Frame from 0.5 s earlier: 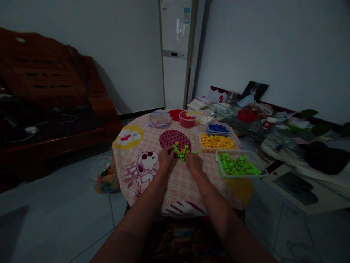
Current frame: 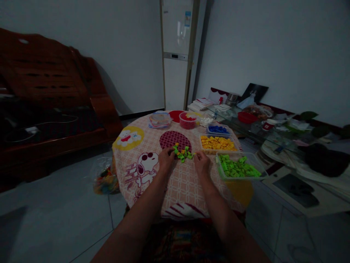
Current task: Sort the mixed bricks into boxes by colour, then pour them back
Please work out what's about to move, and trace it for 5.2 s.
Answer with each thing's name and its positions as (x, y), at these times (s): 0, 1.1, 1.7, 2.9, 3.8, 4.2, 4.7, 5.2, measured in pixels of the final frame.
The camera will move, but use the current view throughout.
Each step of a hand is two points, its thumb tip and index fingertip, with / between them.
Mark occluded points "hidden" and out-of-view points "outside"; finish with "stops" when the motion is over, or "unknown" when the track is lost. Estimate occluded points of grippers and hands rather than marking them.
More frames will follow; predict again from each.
small yellow brick: hidden hidden hidden hidden (196, 149) (214, 144) hidden hidden
right hand: (196, 155)/(194, 153) (180, 144)/(177, 144) unknown

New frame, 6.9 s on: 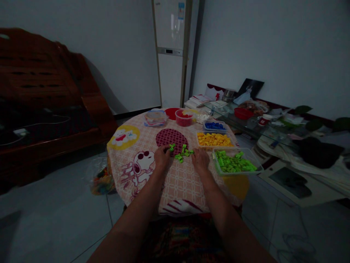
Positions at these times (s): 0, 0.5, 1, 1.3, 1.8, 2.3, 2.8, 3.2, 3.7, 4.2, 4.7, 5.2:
green brick: (192, 153) (194, 154) (218, 153) hidden hidden hidden hidden hidden hidden hidden hidden hidden
green brick: (188, 155) (188, 155) (188, 155) (188, 155) (188, 154) (194, 156) (223, 153) hidden hidden hidden hidden hidden
green brick: hidden hidden hidden hidden hidden (187, 152) (187, 152) (187, 152) (186, 152) (189, 153) (220, 152) hidden
right hand: (193, 154)/(193, 151) (196, 156)/(195, 155) (215, 151)/(215, 148) (196, 155)/(192, 154) (188, 157)/(188, 156) (194, 158)/(192, 156) (221, 152)/(220, 149) (198, 154)/(194, 152) (185, 156)/(183, 153) (191, 158)/(187, 155) (216, 150)/(214, 149) (202, 153)/(199, 152)

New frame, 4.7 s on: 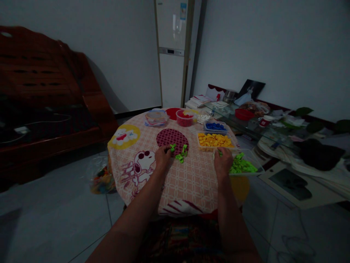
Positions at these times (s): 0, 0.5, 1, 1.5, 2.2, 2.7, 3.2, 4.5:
green brick: (186, 153) (186, 153) (186, 153) (199, 155) hidden hidden hidden hidden
right hand: (217, 151)/(215, 150) (203, 154)/(199, 153) (185, 157)/(182, 153) (198, 158)/(196, 154) (209, 154)/(206, 152) (181, 161)/(182, 159) (187, 161)/(185, 157) (185, 162)/(184, 161)

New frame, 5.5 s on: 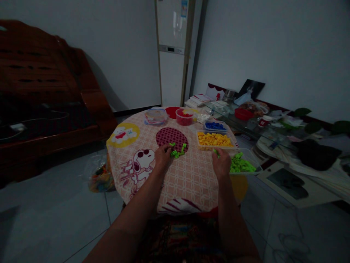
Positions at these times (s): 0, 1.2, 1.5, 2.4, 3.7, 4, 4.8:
green brick: (184, 145) (184, 145) (184, 146) (193, 161) hidden hidden (218, 154)
green brick: (183, 149) (183, 149) (182, 150) (190, 163) hidden hidden (190, 161)
right hand: (213, 154)/(212, 150) (199, 154)/(196, 151) (185, 148)/(182, 143) (195, 163)/(190, 159) (187, 164)/(186, 163) (190, 164)/(186, 163) (218, 156)/(214, 152)

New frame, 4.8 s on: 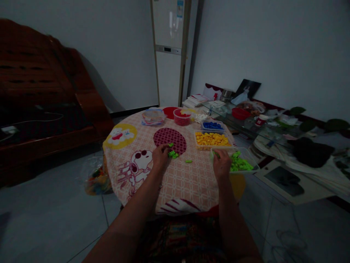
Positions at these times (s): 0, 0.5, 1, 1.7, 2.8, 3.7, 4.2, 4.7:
green brick: (189, 161) (189, 161) (201, 158) (219, 155) hidden hidden hidden hidden
green brick: hidden hidden hidden hidden hidden (186, 156) (227, 158) hidden
small bunch of green bricks: hidden hidden hidden (173, 154) (180, 152) (177, 161) stops
left hand: (167, 150)/(169, 146) (167, 149)/(169, 146) (167, 149)/(169, 146) (166, 150)/(168, 145) (182, 153)/(183, 150) (174, 151)/(177, 149) stops
right hand: (216, 156)/(212, 152) (216, 155)/(212, 153) (188, 163)/(186, 162) (216, 154)/(214, 152) (193, 161)/(191, 163) (189, 160)/(186, 158) (223, 155)/(221, 153) (194, 155)/(189, 151)

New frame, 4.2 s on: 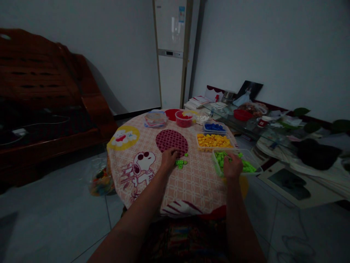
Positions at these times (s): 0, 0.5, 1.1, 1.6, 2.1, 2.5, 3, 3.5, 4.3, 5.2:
green brick: (186, 155) (186, 155) (190, 158) (216, 154) hidden hidden hidden hidden hidden hidden
green brick: (185, 162) (185, 162) (185, 162) (185, 162) (185, 162) (185, 162) (195, 162) (217, 158) hidden hidden
small bunch of green bricks: (179, 163) (179, 163) (179, 163) (179, 163) (179, 163) (179, 163) (179, 163) (179, 163) (183, 159) (230, 157)
right hand: (226, 156)/(223, 154) (196, 156)/(191, 153) (192, 161)/(188, 160) (216, 156)/(212, 153) (202, 158)/(198, 156) (186, 165)/(183, 163) (196, 165)/(192, 162) (215, 158)/(212, 154) (183, 163)/(181, 158) (227, 155)/(227, 152)

